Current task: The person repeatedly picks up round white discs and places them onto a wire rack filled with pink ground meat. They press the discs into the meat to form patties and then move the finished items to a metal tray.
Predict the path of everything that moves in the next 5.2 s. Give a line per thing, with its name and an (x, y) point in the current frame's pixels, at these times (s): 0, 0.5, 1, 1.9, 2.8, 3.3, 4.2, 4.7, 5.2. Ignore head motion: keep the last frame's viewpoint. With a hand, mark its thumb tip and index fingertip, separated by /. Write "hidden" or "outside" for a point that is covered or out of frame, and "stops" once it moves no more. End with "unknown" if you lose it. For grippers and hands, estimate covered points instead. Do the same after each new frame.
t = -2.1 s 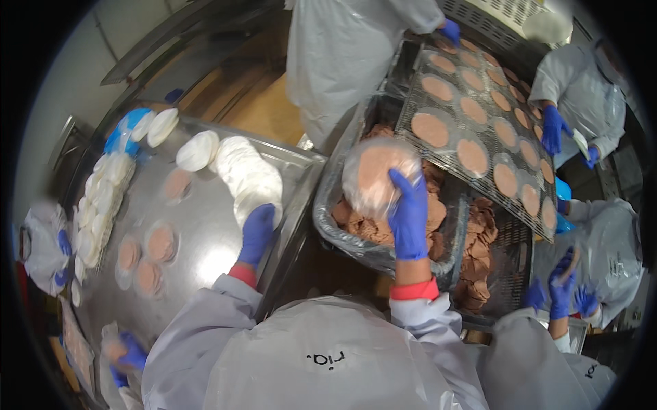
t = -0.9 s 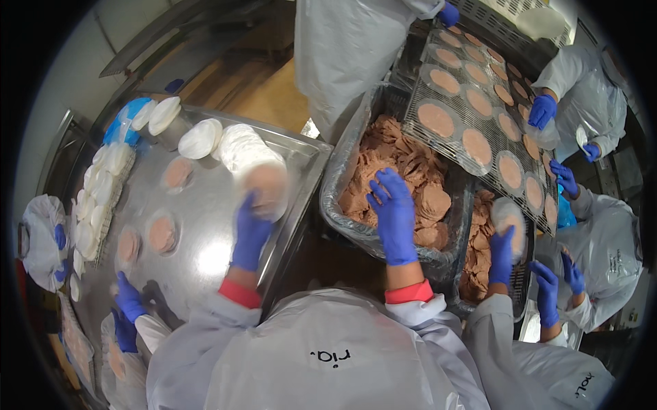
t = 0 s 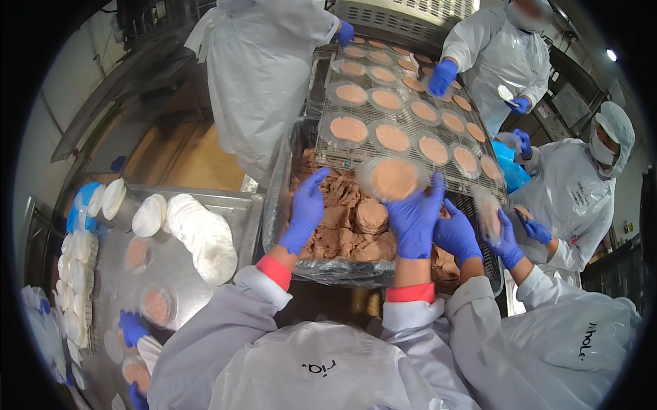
pink patty on film: (348, 129) (348, 129) (311, 218) hidden hidden hidden hidden hidden hidden
pink patty on film: (351, 93) (351, 93) (351, 93) (334, 167) (128, 320) (128, 320) hidden hidden hidden
pink patty on film: (387, 99) (387, 99) (387, 99) (393, 168) (296, 230) hidden hidden hidden hidden
pink patty on film: hidden (353, 84) (353, 84) (353, 84) (353, 84) (338, 190) hidden hidden hidden
pink patty on film: hidden (369, 101) (369, 101) (369, 101) (369, 101) (382, 195) hidden hidden hidden
pink patty on film: hidden hidden hidden (335, 93) (335, 93) (335, 93) (337, 171) (203, 240) (133, 375)
pink patty on film: hidden hidden hidden (379, 84) (379, 84) (379, 84) (398, 170) hidden hidden
left hand: (320, 193)/(327, 172) (325, 184)/(327, 180) (321, 211)/(320, 197) (322, 163)/(339, 157) (247, 215)/(245, 207) (331, 186)/(337, 181) (340, 167)/(346, 163) (225, 224)/(237, 213) (223, 224)/(231, 218)
right hand: (439, 175)/(410, 159) (411, 169)/(399, 165) (381, 201)/(350, 194) (399, 172)/(393, 167) (316, 218)/(307, 216) (398, 199)/(393, 194) (413, 180)/(403, 175) (255, 216)/(265, 195) (274, 216)/(261, 216)

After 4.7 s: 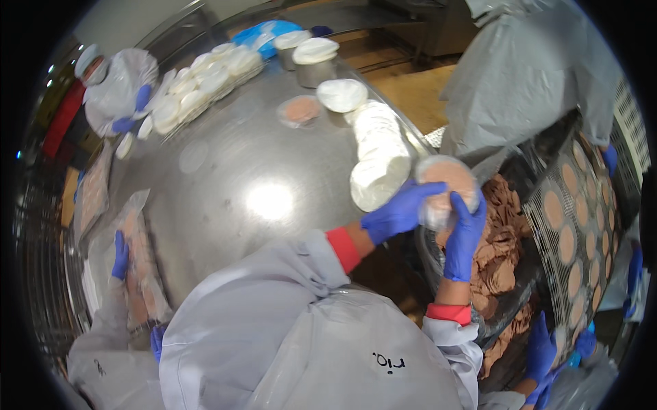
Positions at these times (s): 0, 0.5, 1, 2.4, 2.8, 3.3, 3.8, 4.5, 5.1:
pink patty on film: (448, 187) (195, 204) (195, 204) hidden hidden hidden hidden hidden hidden
pink patty on film: (553, 209) (553, 209) (532, 257) hidden hidden hidden hidden hidden hidden
pink patty on film: (567, 244) (567, 244) (529, 284) hidden hidden hidden hidden hidden hidden
pink patty on film: hidden hidden (562, 206) (475, 255) (560, 216) (530, 233) (315, 169) hidden hidden
pink patty on film: hidden hidden hidden (570, 259) (570, 259) (544, 277) (416, 215) hidden hidden
pink patty on film: hidden hidden hidden hidden hidden (559, 210) (559, 210) (518, 233) (502, 224)
pink patty on film: hidden hidden hidden hidden hidden (571, 247) (571, 247) (535, 275) hidden
round clear film disc: hidden hidden hidden (378, 186) (465, 190) hidden hidden hidden hidden
left hand: (436, 177)/(444, 176) (414, 168)/(420, 169) (528, 256)/(531, 249) (400, 199)/(405, 184) (475, 182)/(478, 182) (527, 217)/(537, 225) (325, 174)/(331, 173) (507, 228)/(509, 227) (491, 199)/(498, 207)
right hand: (462, 197)/(476, 187) (472, 211)/(459, 198) (531, 289)/(530, 277) (487, 262)/(487, 251) (565, 238)/(564, 233) (547, 286)/(547, 277) (431, 220)/(427, 208) (535, 279)/(536, 270) (549, 279)/(547, 274)

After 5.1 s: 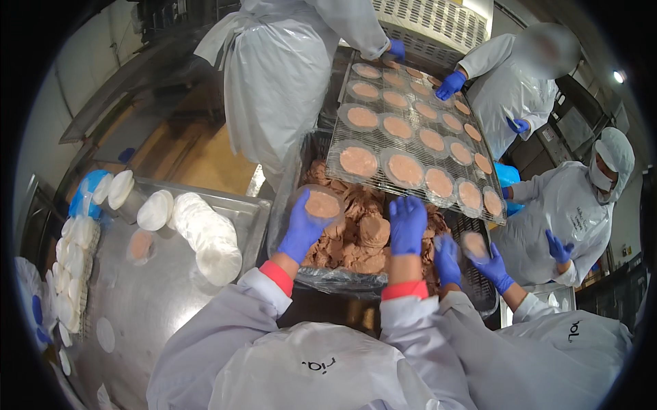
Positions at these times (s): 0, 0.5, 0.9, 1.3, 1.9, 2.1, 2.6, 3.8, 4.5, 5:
pink patty on film: (358, 161) (317, 201) (190, 242) (140, 393) hidden hidden hidden hidden hidden hidden
pink patty on film: (406, 169) (380, 192) hidden hidden hidden hidden hidden hidden hidden hidden
pink patty on film: (362, 117) (362, 117) (362, 117) (362, 117) (363, 121) (362, 83) hidden hidden hidden hidden
pink patty on film: (397, 127) (397, 127) (397, 127) (397, 127) (413, 155) (447, 120) hidden hidden hidden hidden
pink patty on film: hidden hidden hidden hidden hidden (353, 145) (353, 145) (292, 210) (151, 287) (118, 376)
pink patty on film: hidden hidden hidden hidden hidden hidden (387, 128) (387, 128) (274, 265) (421, 152)
left hand: (308, 190)/(323, 189) (327, 194)/(330, 190) (220, 224)/(228, 214) (163, 293)/(162, 284) (354, 130)/(354, 121) (358, 89)/(354, 81) (328, 186)/(330, 185) (286, 191)/(296, 185) (164, 280)/(165, 275) (273, 182)/(282, 180)
right hand: (416, 194)/(413, 191) (409, 195)/(407, 189) (265, 209)/(273, 189) (350, 197)/(345, 194) (426, 167)/(422, 161) (454, 135)/(456, 127) (402, 189)/(395, 184) (367, 194)/(388, 168) (287, 254)/(277, 250) (392, 176)/(416, 151)

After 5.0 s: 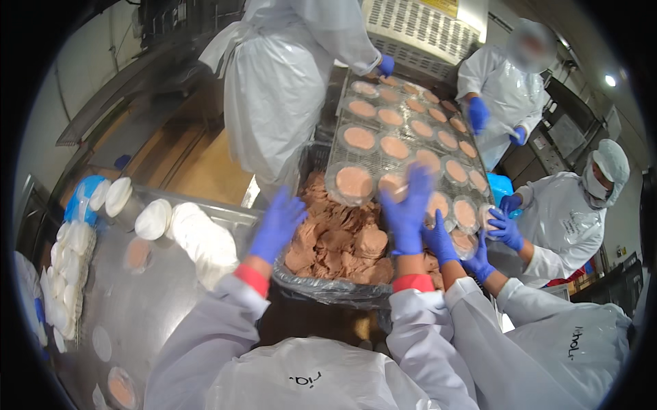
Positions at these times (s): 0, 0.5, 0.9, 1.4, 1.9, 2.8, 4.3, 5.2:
pink patty on film: (353, 181) (316, 170) hidden hidden hidden hidden hidden hidden
pink patty on film: (393, 186) (363, 241) (432, 159) hidden hidden hidden hidden hidden
pink patty on film: (358, 137) (358, 137) (358, 137) (350, 197) (255, 201) hidden hidden hidden
pink patty on film: (394, 147) (394, 147) (394, 147) (364, 203) hidden hidden hidden hidden
pink patty on film: hidden hidden (354, 140) (354, 140) (354, 140) (296, 220) hidden hidden
pink patty on film: hidden hidden (385, 150) (385, 150) (385, 150) (377, 179) hidden hidden
pink patty on film: hidden hidden hidden hidden hidden hidden (335, 229) (341, 211)
pink patty on film: hidden hidden hidden hidden hidden hidden (382, 174) (396, 199)
left hand: (279, 197)/(287, 195) (323, 202)/(327, 185) (294, 221)/(297, 201) (350, 199)/(353, 194) (256, 220)/(259, 201) (285, 220)/(292, 214) (249, 255)/(249, 239) (330, 197)/(352, 192)
right hand: (395, 192)/(417, 169) (385, 237)/(372, 227) (411, 181)/(427, 164) (394, 207)/(402, 189) (277, 203)/(286, 184) (366, 198)/(369, 187) (374, 218)/(346, 212) (412, 201)/(404, 192)

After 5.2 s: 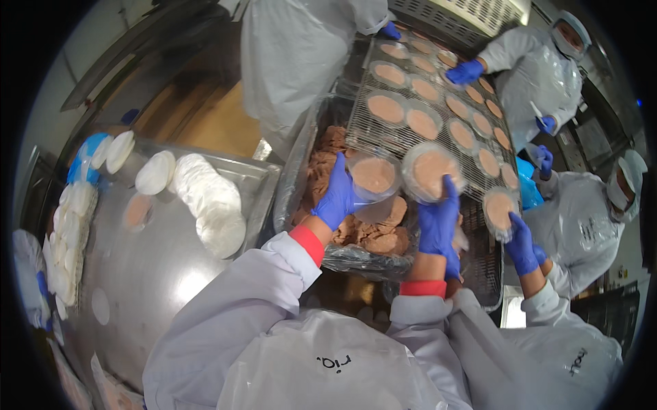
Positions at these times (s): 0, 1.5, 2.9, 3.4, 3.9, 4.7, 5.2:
pink patty on film: (385, 108) (396, 180) hidden hidden hidden hidden hidden
pink patty on film: (389, 73) (389, 73) (349, 190) hidden hidden hidden hidden
pink patty on film: hidden (395, 81) (395, 81) (375, 159) (127, 304) hidden hidden
pink patty on film: hidden (432, 97) (432, 97) (421, 173) (225, 242) hidden hidden
pink patty on film: hidden hidden (392, 87) hidden hidden (370, 160) (369, 162)
pink patty on film: hidden hidden (428, 102) hidden hidden (416, 183) hidden
left hand: (363, 160)/(386, 157) (374, 168)/(366, 154) (333, 167)/(349, 168) (374, 157)/(377, 155) (135, 304)/(136, 296) (371, 154)/(369, 149) (349, 163)/(362, 161)
right hand: (450, 178)/(441, 166) (437, 186)/(412, 164) (430, 199)/(416, 193) (442, 168)/(432, 161) (251, 223)/(247, 218) (425, 186)/(420, 178) (369, 190)/(380, 165)

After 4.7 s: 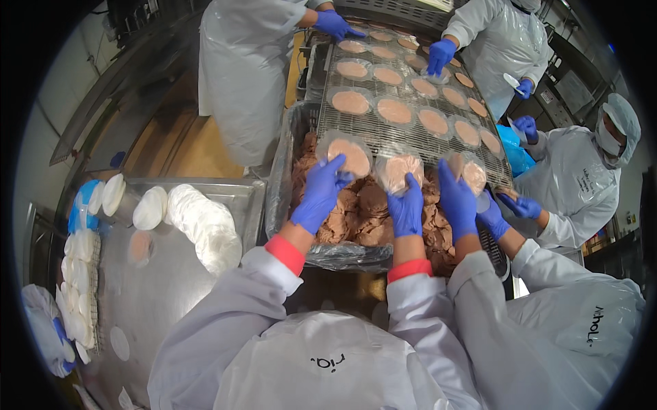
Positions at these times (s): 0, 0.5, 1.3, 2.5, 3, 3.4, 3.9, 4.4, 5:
pink patty on film: (350, 102) (350, 102) (338, 185) (170, 253) (133, 393) stops
pink patty on film: (393, 111) (393, 111) (391, 147) hidden hidden hidden hidden hidden hidden
pink patty on film: hidden (385, 89) (385, 89) (358, 174) (274, 230) hidden hidden hidden hidden
pink patty on film: hidden hidden hidden hidden hidden (351, 148) (313, 163) (338, 165) hidden
pink patty on film: hidden hidden hidden hidden hidden (401, 157) (472, 83) hidden hidden
pink patty on film: hidden hidden hidden hidden hidden (323, 97) (323, 97) (323, 97) (243, 198)
left hand: (347, 153)/(345, 148) (326, 166)/(340, 162) (336, 169)/(347, 165) (209, 236)/(211, 225) (126, 320)/(126, 321) (353, 162)/(356, 155) (304, 160)/(312, 151) (328, 144)/(342, 141) (259, 179)/(282, 165)
right hand: (409, 173)/(404, 166) (346, 188)/(353, 162) (378, 165)/(381, 148) (350, 192)/(353, 184) (285, 226)/(281, 218) (418, 158)/(409, 152) (474, 91)/(474, 82) (417, 179)/(405, 179) (294, 175)/(307, 155)

